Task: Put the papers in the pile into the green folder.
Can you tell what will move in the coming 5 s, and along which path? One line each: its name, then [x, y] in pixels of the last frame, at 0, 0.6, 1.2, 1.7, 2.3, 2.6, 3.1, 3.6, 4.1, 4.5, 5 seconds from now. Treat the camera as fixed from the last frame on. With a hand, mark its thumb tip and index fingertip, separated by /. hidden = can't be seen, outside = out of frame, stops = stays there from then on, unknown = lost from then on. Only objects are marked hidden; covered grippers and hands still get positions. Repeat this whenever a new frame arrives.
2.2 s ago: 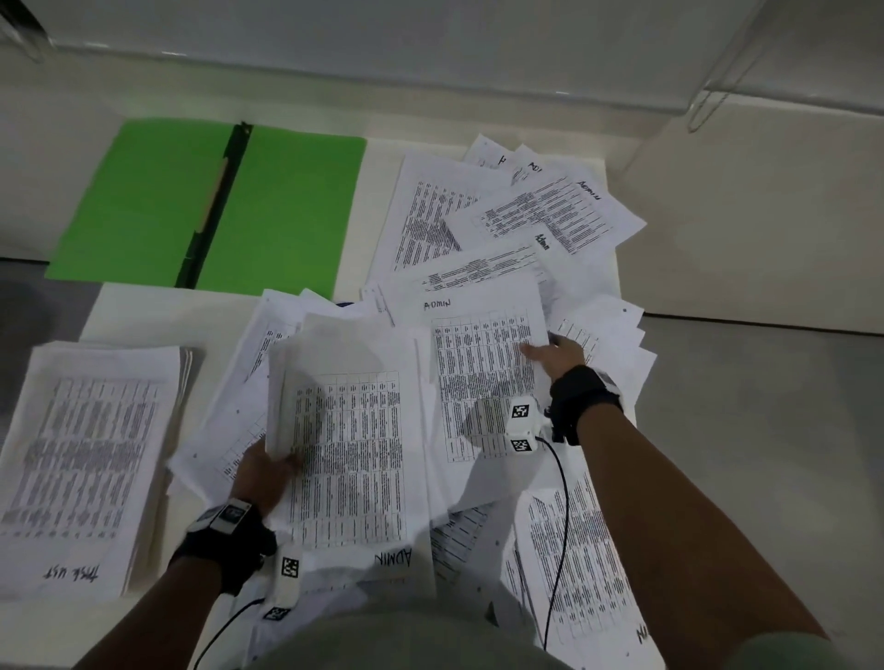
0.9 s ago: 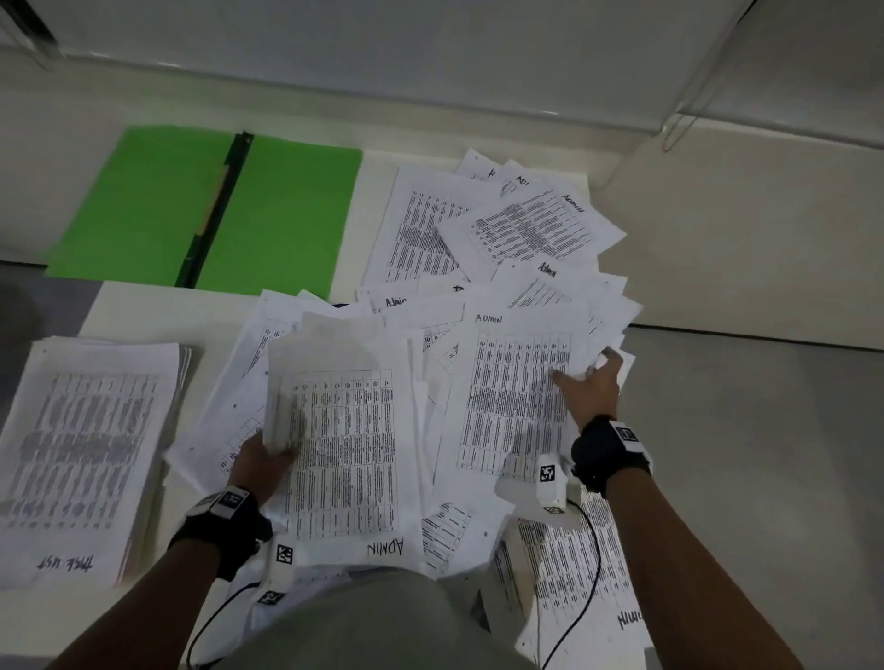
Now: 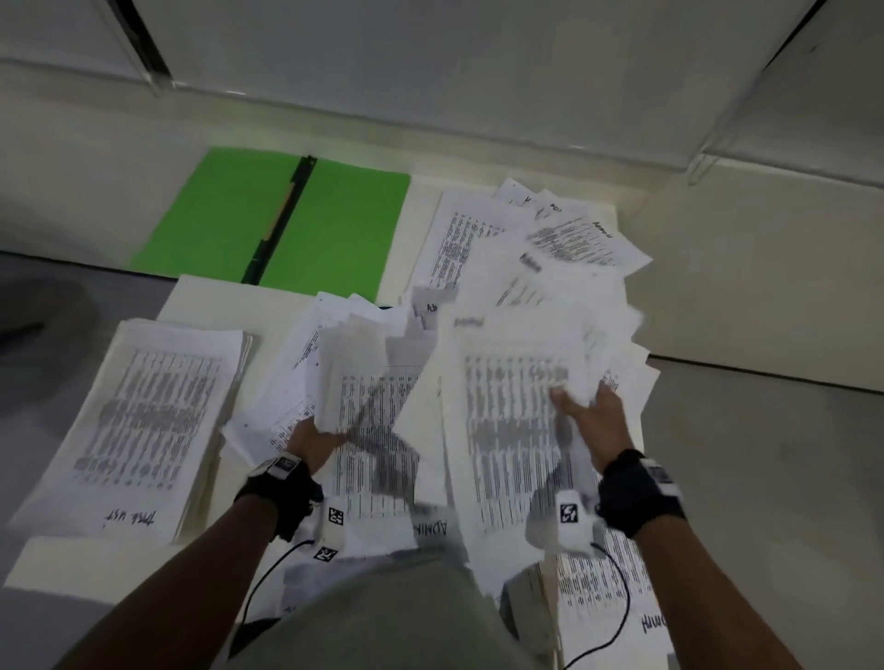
thick stack of printed papers: [376, 439] [403, 465] [367, 466] [374, 470] [372, 466] [366, 464] [276, 488] [284, 474] [305, 449] [331, 460] [331, 457]
fanned sheets marked ADMIN: [514, 421] [414, 485] hidden hidden hidden hidden hidden hidden hidden hidden hidden
bunch of sheets marked ADMIN: hidden [524, 381] [521, 375] [518, 378] [516, 325] [579, 264] [391, 486] [475, 455] [422, 402] [329, 466] hidden
bunch of sheets marked TASKLIST: hidden hidden hidden hidden hidden hidden hidden hidden hidden [487, 470] [473, 481]
left hand: [346, 439]/[332, 432] [367, 455]/[358, 449] [304, 462]/[305, 457] [305, 465]/[304, 455] [304, 463]/[300, 455] [301, 453]/[299, 459] [206, 489]/[192, 480] [211, 482]/[199, 471] [277, 431]/[269, 432] [293, 437]/[281, 427] [277, 439]/[265, 425]
right hand: [551, 387]/[558, 387] [445, 448]/[458, 432] [554, 405]/[569, 389] [563, 374]/[584, 366] [552, 336]/[584, 303] [596, 323]/[598, 327] [434, 483]/[453, 452] [515, 467]/[529, 469] [446, 443]/[474, 424] [382, 468]/[393, 446] [512, 431]/[517, 426]

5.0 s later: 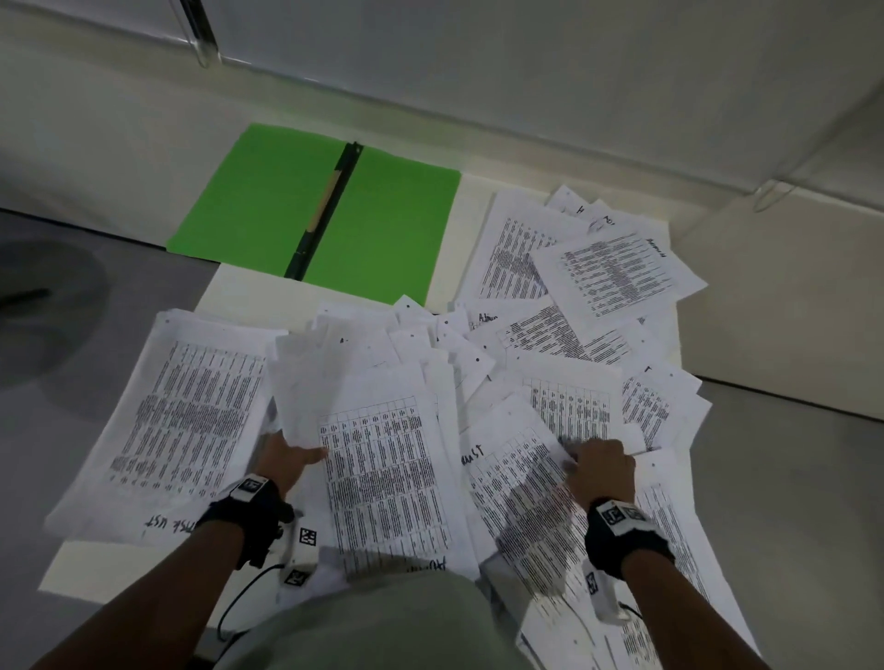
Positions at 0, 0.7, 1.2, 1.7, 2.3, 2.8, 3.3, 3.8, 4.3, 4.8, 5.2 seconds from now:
thick stack of printed papers: [380, 472] [373, 466] [382, 489] [382, 489] [341, 498] [363, 493] [352, 451] [393, 461] [453, 340] [421, 401] [397, 413]
bunch of sheets marked TASKLIST: [532, 511] [601, 513] [639, 591] [635, 547] [470, 530] [556, 496] [450, 475] [396, 472] hidden hidden hidden
left hand: [327, 452]/[312, 434] [321, 450]/[295, 405] [337, 475]/[323, 449] [334, 474]/[319, 444] [294, 491]/[287, 451] [319, 466]/[304, 449] [329, 424]/[318, 429] [339, 470]/[326, 446] [340, 410]/[337, 343] [352, 426]/[336, 365] [246, 328]/[308, 338]
right hand: [568, 458]/[571, 452] [675, 505]/[673, 508] [704, 586]/[715, 581] [654, 563]/[659, 572] [504, 546]/[516, 542] [587, 514]/[643, 454] [472, 496]/[538, 437] [429, 511]/[459, 472] [495, 434]/[541, 367] [444, 475]/[469, 420] [440, 455]/[462, 394]

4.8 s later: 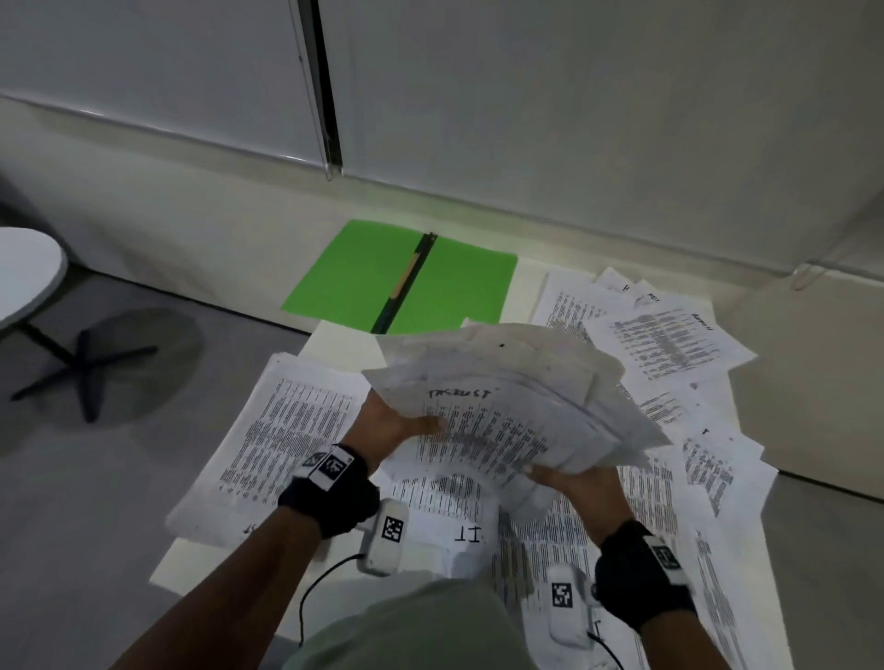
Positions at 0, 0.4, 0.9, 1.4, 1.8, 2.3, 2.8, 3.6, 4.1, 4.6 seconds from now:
thick stack of printed papers: [504, 414] [492, 412] [504, 406] [498, 405] [490, 408] [492, 410] [490, 398] [508, 399] [499, 445] [508, 441]
left hand: [448, 430]/[435, 383] [411, 322]/[429, 349] [442, 310]/[429, 350] [439, 313]/[434, 326] [453, 341]/[446, 337] [483, 331]/[474, 346] [474, 356]/[469, 347] [415, 352]/[414, 329] [416, 450]/[413, 433] [428, 393]/[429, 410]
right hand: [526, 476]/[542, 439] [523, 457]/[537, 413] [519, 455]/[537, 415] [517, 462]/[529, 421] [510, 457]/[526, 422] [509, 447]/[524, 416] [522, 428]/[528, 438] [602, 416]/[610, 390] [568, 497]/[578, 476] [579, 484]/[584, 455]

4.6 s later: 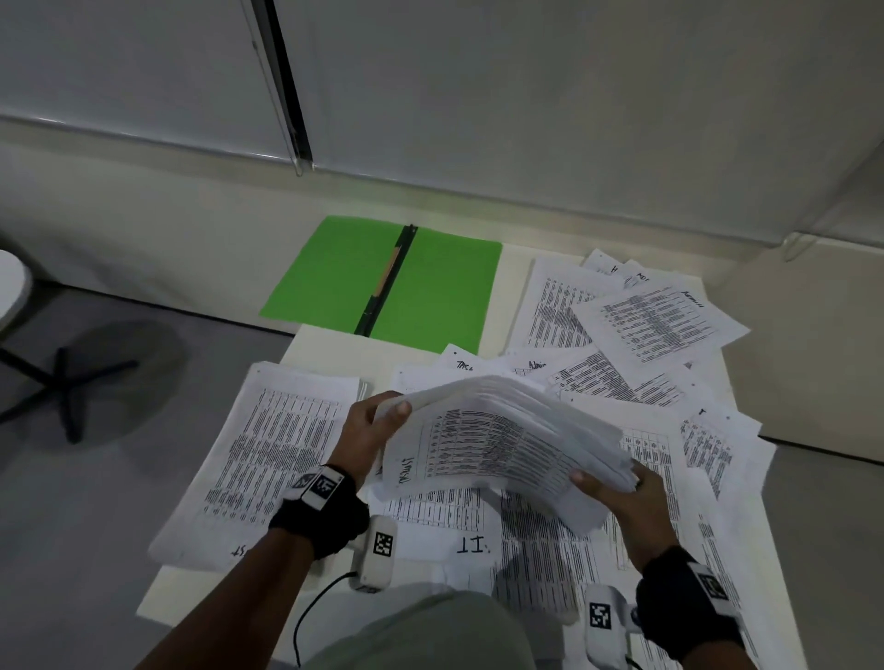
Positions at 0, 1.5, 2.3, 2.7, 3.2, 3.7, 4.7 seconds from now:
thick stack of printed papers: [500, 445] [494, 444] [488, 439] [495, 454] [492, 451] [497, 443] [515, 363]
left hand: [412, 401]/[416, 417] [398, 385]/[395, 404] [410, 440]/[401, 418] [410, 461]/[395, 430] [422, 449]/[407, 425] [429, 387]/[455, 383] [472, 364]/[459, 354]
right hand: [576, 485]/[580, 454] [557, 483]/[567, 456] [552, 468]/[568, 452] [570, 494]/[582, 464] [562, 484]/[576, 461] [529, 439]/[557, 352] [554, 381]/[562, 389]

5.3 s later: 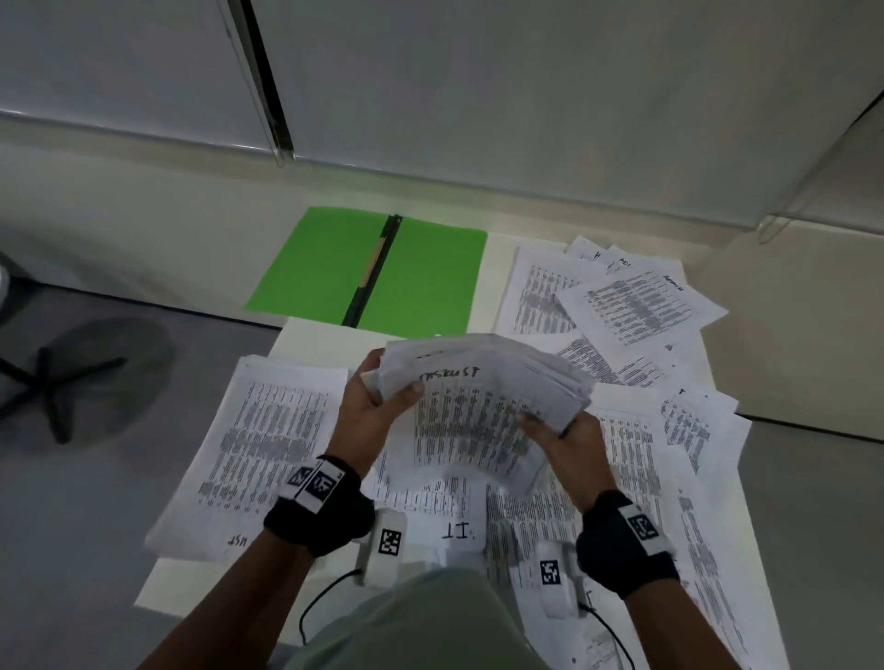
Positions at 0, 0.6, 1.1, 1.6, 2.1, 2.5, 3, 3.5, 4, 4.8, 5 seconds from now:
thick stack of printed papers: [477, 407] [475, 406] [469, 410] [474, 412] [480, 408] [474, 400] [478, 415] [472, 402] [411, 410] [268, 456] [274, 458]
left hand: [429, 388]/[413, 365] [370, 356]/[378, 367] [432, 417]/[412, 389] [430, 392]/[412, 373] [420, 340]/[419, 358] [443, 382]/[435, 357] [442, 435]/[425, 429] [437, 436]/[425, 429] [350, 446]/[337, 457] [206, 479]/[180, 458] [219, 473]/[198, 466]
right hand: [520, 419]/[522, 409] [521, 408]/[525, 392] [492, 416]/[517, 391] [497, 430]/[516, 406] [500, 423]/[530, 400] [500, 409]/[514, 394] [499, 456]/[500, 445] [494, 453]/[496, 450] [417, 462]/[453, 471] [296, 504]/[327, 483] [282, 500]/[324, 483]

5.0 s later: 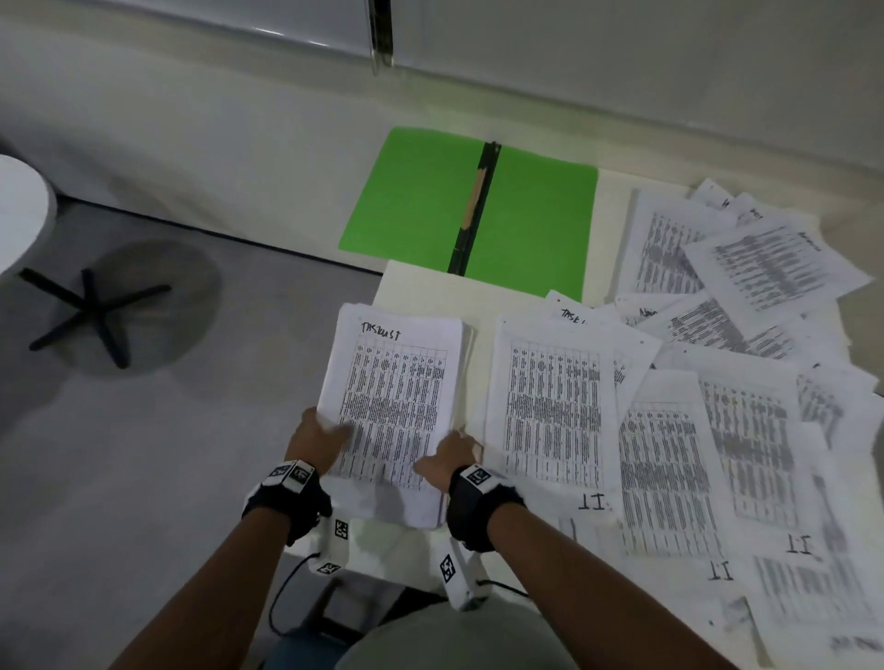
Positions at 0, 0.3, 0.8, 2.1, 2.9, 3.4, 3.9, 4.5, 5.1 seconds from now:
bunch of sheets marked IT: [552, 414] [552, 414] [561, 419] [607, 489] [554, 462] [589, 428] [582, 420] [559, 458] [607, 502]
left hand: [349, 427]/[321, 418] [385, 398]/[358, 370] [543, 437]/[506, 373] [602, 479]/[547, 463] [539, 453]/[514, 462] [569, 413]/[523, 406] [577, 435]/[533, 418] [546, 458]/[527, 462] [592, 497]/[554, 492]
right hand: [422, 460]/[454, 442] [472, 456]/[475, 448] [664, 477]/[667, 468] [700, 506]/[700, 468] [770, 496]/[810, 485] [744, 469]/[743, 442] [658, 447]/[665, 411] [772, 480]/[802, 472] [737, 579]/[709, 542]

